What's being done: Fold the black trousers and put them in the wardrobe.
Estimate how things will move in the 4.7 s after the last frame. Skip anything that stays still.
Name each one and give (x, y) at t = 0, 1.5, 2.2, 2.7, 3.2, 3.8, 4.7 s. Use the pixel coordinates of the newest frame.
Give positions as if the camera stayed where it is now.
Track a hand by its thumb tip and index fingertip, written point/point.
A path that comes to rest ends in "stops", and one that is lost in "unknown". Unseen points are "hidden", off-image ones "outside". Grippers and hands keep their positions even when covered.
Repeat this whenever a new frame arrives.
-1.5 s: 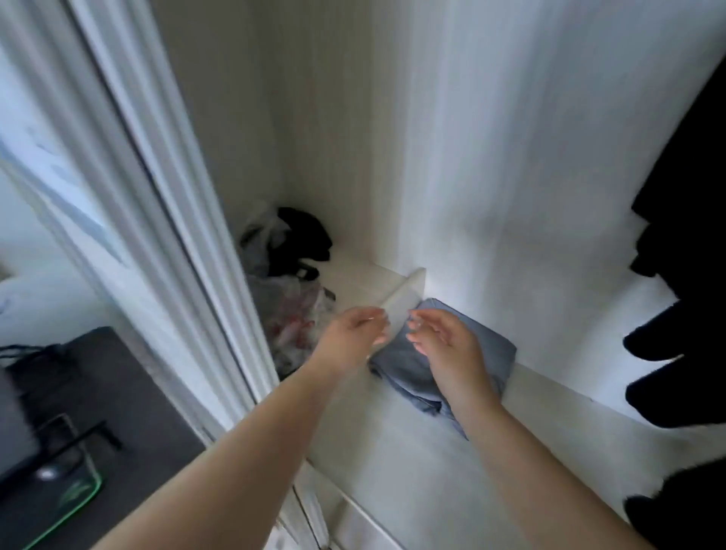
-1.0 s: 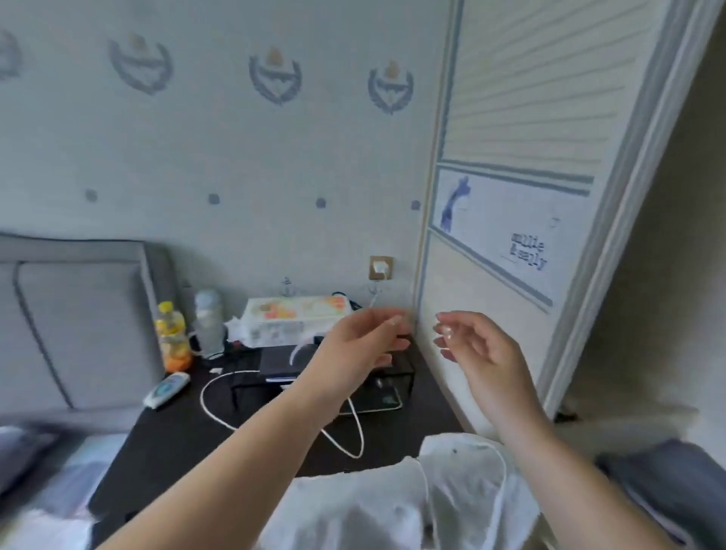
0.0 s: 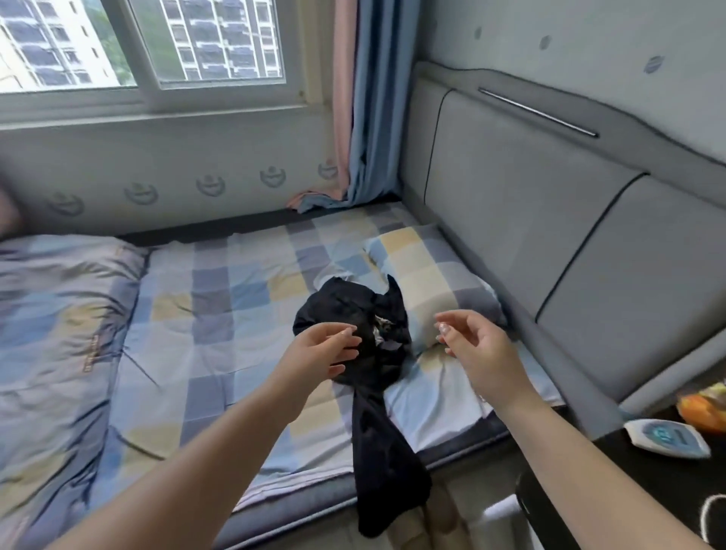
black trousers: (363, 346) (363, 346) (354, 313) (343, 299) (310, 256) (198, 276) outside
left hand: (349, 328)/(358, 329) (327, 315)/(316, 312) (350, 289)/(351, 282) (329, 252)/(328, 248) (259, 229)/(275, 213) (121, 220)/(107, 173) outside
right hand: (441, 327)/(434, 319) (357, 320)/(362, 310) (351, 288)/(349, 285) (332, 267)/(327, 272) (307, 206)/(302, 185) (109, 176)/(124, 181) outside

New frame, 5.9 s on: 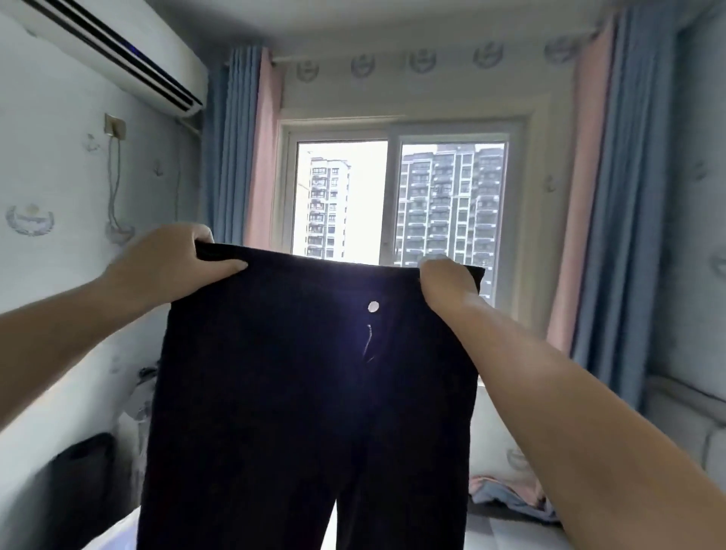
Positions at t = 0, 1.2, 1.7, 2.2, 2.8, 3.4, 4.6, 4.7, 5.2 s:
black trousers: (329, 437) outside outside outside outside outside outside outside outside
left hand: (247, 262)/(207, 266) outside outside outside outside outside outside outside outside
right hand: (437, 281)/(426, 278) (133, 518)/(128, 520) outside outside outside outside outside outside outside

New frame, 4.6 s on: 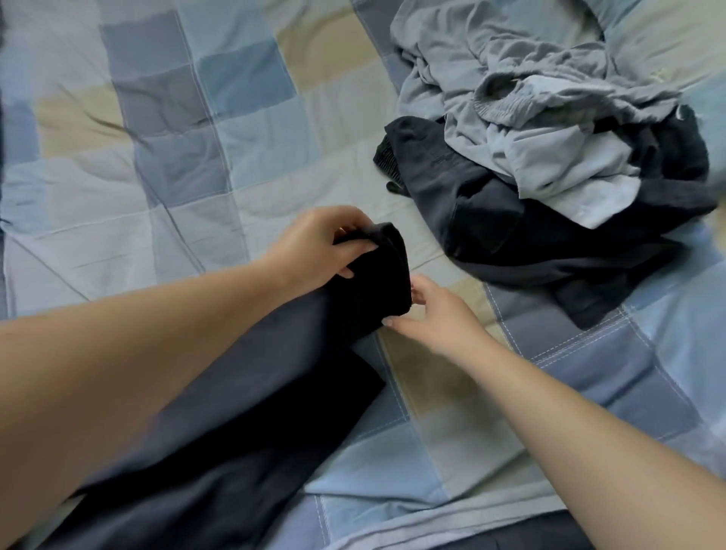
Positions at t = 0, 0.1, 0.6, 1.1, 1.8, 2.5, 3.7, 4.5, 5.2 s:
black trousers: (204, 437) (198, 421) (225, 380) (172, 382) (216, 527) outside (236, 521) (186, 469) (186, 469)
left hand: (368, 245)/(376, 242) (349, 210)/(354, 205) (327, 145)/(326, 135) (293, 363)/(295, 369) (360, 389)/(350, 363) (466, 490)/(464, 427) (434, 332)/(424, 321) (380, 340)/(385, 329) (186, 380)/(192, 372)
right hand: (382, 319)/(388, 286) (382, 316)/(382, 302) (402, 253)/(416, 246) (351, 383)/(361, 382) (460, 531)/(462, 519) (444, 468)/(445, 436) (496, 479)/(483, 473) (507, 471)/(520, 441) (340, 354)/(376, 322)

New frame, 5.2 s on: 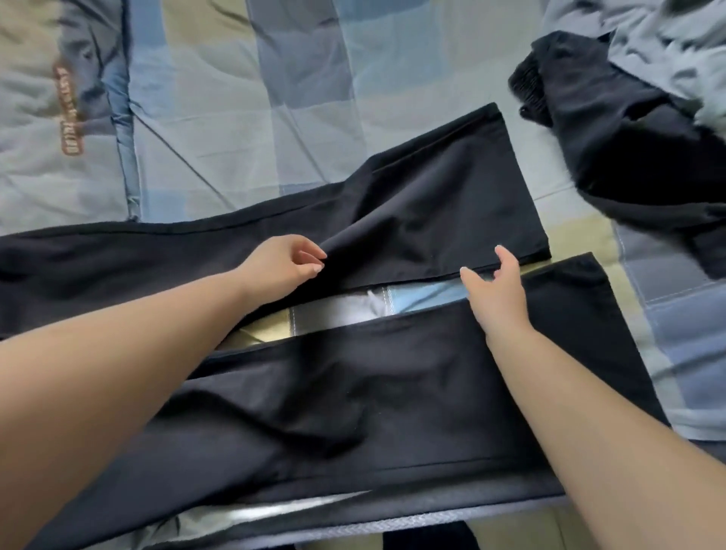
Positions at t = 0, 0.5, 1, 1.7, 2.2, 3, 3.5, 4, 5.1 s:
black trousers: (250, 374) (321, 334) (274, 337) (274, 337) (238, 318) (209, 335) (146, 319) (130, 296) (99, 292)
left hand: (319, 267)/(324, 262) (392, 172)/(389, 167) (374, 171)/(376, 152) (31, 493)/(38, 475) outside outside outside outside outside
right hand: (464, 266)/(498, 243) (563, 233)/(563, 213) (554, 241)/(572, 212) (133, 490)/(127, 473) (82, 527)/(83, 515) outside outside (50, 223)/(48, 227) (128, 272)/(116, 256)

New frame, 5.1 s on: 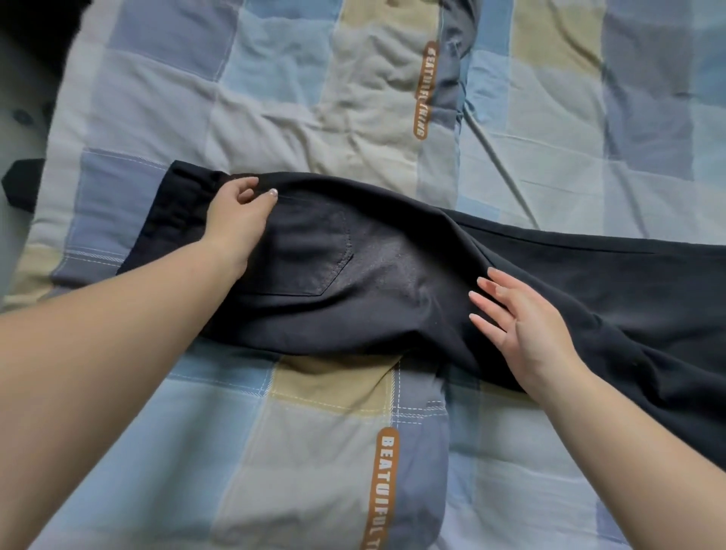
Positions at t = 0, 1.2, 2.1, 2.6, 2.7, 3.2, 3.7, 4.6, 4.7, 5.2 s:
black trousers: (442, 295) (589, 341) outside (639, 309) (632, 310) (610, 324) (579, 317) (507, 298) (508, 305) (491, 322)
left hand: (275, 190)/(259, 178) outside/(724, 509) outside (682, 381)/(670, 389) (672, 366)/(646, 373) (661, 388)/(663, 394) (599, 383)/(578, 376) (386, 355)/(403, 337) (367, 357)/(390, 343) (341, 365)/(338, 360)
right hand: (497, 291)/(490, 270) outside outside outside outside outside outside (413, 360)/(418, 363) (415, 361)/(432, 392) (418, 425)/(433, 465)

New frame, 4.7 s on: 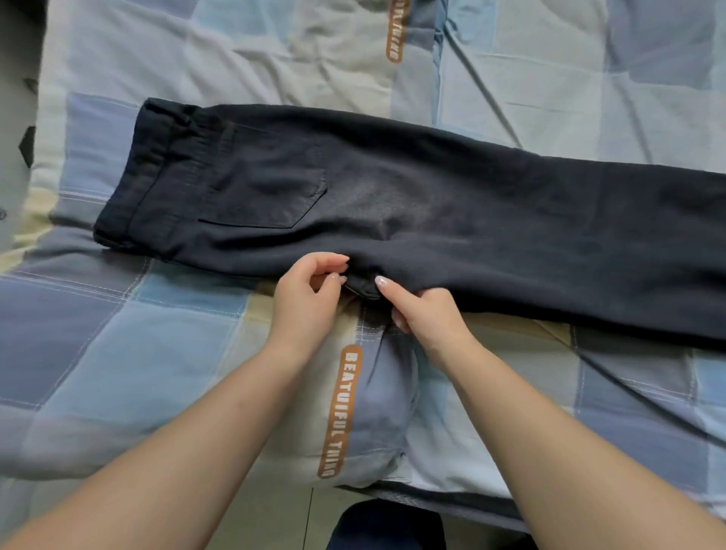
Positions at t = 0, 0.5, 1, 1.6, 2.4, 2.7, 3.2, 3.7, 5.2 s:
black trousers: (476, 227) (460, 247) (467, 243) (413, 208) (630, 224) outside outside outside outside
left hand: (329, 277)/(347, 261) (308, 288)/(306, 285) (253, 262)/(254, 265) (138, 175)/(152, 170) outside outside outside outside outside
right hand: (376, 281)/(390, 308) (378, 341)/(392, 377) (336, 205)/(357, 172) (278, 143)/(306, 121) outside outside outside outside outside

